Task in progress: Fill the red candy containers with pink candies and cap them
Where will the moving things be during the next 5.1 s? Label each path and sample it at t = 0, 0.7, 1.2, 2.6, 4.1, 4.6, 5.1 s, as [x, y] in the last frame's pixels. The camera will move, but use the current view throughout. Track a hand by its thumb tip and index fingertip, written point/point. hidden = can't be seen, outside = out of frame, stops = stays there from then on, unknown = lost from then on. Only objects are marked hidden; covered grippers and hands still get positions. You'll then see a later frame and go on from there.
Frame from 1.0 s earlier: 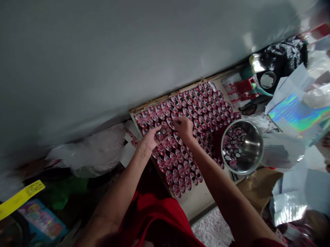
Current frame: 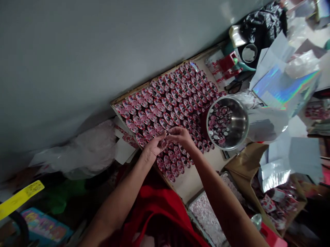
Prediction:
handful of small pink caps: [163, 142] [156, 134] [159, 132] [167, 142] [168, 143] [168, 148] [161, 148]
left hand: [168, 133]/[164, 132] [161, 126]/[156, 127] [169, 130]/[162, 131] [170, 138]/[173, 136] [169, 137]/[168, 137] [170, 144]/[166, 144] [164, 143]/[161, 142]
right hand: [166, 135]/[169, 134] [168, 120]/[170, 115] [169, 128]/[170, 127] [186, 131]/[184, 132] [180, 135]/[181, 133] [175, 143]/[174, 143] [174, 137]/[178, 137]

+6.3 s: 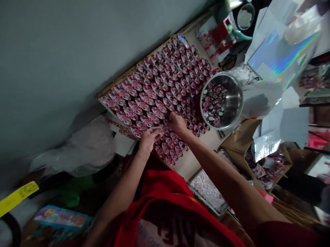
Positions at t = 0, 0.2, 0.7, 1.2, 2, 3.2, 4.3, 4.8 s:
handful of small pink caps: [158, 133] [161, 137] [182, 139] hidden hidden hidden hidden hidden
handful of small pink caps: hidden hidden hidden hidden hidden [212, 104] [198, 112] [186, 116]
left hand: [163, 128]/[160, 129] [167, 132]/[162, 133] [184, 132]/[180, 135] [172, 124]/[177, 130] [169, 125]/[164, 127] [220, 93]/[219, 99] [198, 105]/[207, 103] [185, 109]/[191, 108]
right hand: [170, 124]/[169, 120] [169, 133]/[167, 131] [186, 134]/[185, 133] [185, 129]/[186, 128] [182, 133]/[180, 133] [216, 107]/[211, 106] [200, 125]/[197, 124] [190, 129]/[188, 128]

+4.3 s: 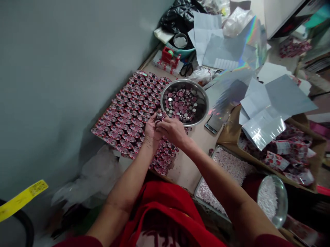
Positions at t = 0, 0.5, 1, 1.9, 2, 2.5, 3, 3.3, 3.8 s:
handful of small pink caps: [159, 118] [154, 124] [155, 132] [156, 146] [157, 149] [164, 154] [164, 161] [159, 159] [159, 162]
left hand: [158, 112]/[163, 108] [152, 119]/[155, 117] unknown
right hand: [157, 128]/[157, 128] [156, 134]/[153, 134] [153, 152]/[151, 149] [177, 138]/[179, 135] [176, 138]/[177, 136] [166, 150]/[165, 147] [175, 151]/[174, 151] [175, 147]/[174, 146] [175, 146]/[176, 139]

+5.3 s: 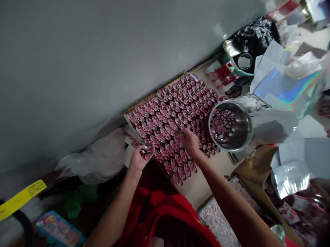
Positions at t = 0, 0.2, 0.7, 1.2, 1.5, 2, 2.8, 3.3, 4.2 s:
handful of small pink caps: [147, 151] [145, 149] [141, 128] [150, 109] [148, 110] [156, 113] [147, 104] [145, 108] [152, 115]
left hand: [146, 146]/[148, 142] [143, 143]/[145, 138] [139, 124]/[142, 117] [147, 104]/[152, 99] [147, 104]/[152, 101] [157, 107]/[161, 103] [143, 99]/[147, 93] [143, 103]/[146, 96] [150, 109]/[153, 104]
right hand: [180, 137]/[179, 136] [167, 120]/[164, 118] [171, 99]/[169, 99] [168, 95]/[169, 91] [156, 104]/[154, 103] [162, 110]/[160, 112] [162, 97]/[163, 94] [158, 107]/[156, 107] [155, 112]/[156, 112]

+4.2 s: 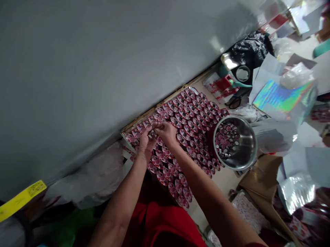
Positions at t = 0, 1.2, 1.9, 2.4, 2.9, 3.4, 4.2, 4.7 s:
handful of small pink caps: [153, 134] [159, 133] [162, 133] [163, 139] [171, 147] [171, 142] [176, 153] [173, 147]
left hand: [151, 126]/[154, 121] [159, 128]/[162, 121] [159, 129]/[162, 122] [158, 132]/[165, 129] [172, 142]/[176, 139] [170, 136]/[175, 134] [177, 147]/[181, 144] [171, 140]/[175, 137]
right hand: [156, 130]/[157, 129] [169, 130]/[167, 127] [176, 126]/[175, 125] [173, 128]/[173, 125] [177, 145]/[175, 143] [186, 134]/[186, 133] [178, 148]/[182, 151] [183, 139]/[183, 137]

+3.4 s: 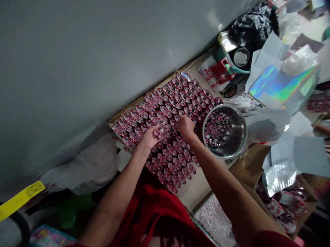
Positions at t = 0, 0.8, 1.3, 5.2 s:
handful of small pink caps: [159, 132] [165, 143] [162, 137] hidden
left hand: [159, 126]/[164, 124] [166, 137]/[170, 134] [159, 130]/[164, 127] [204, 170]/[203, 165]
right hand: [177, 124]/[176, 123] [167, 138]/[170, 141] [173, 129]/[174, 127] [196, 161]/[196, 161]

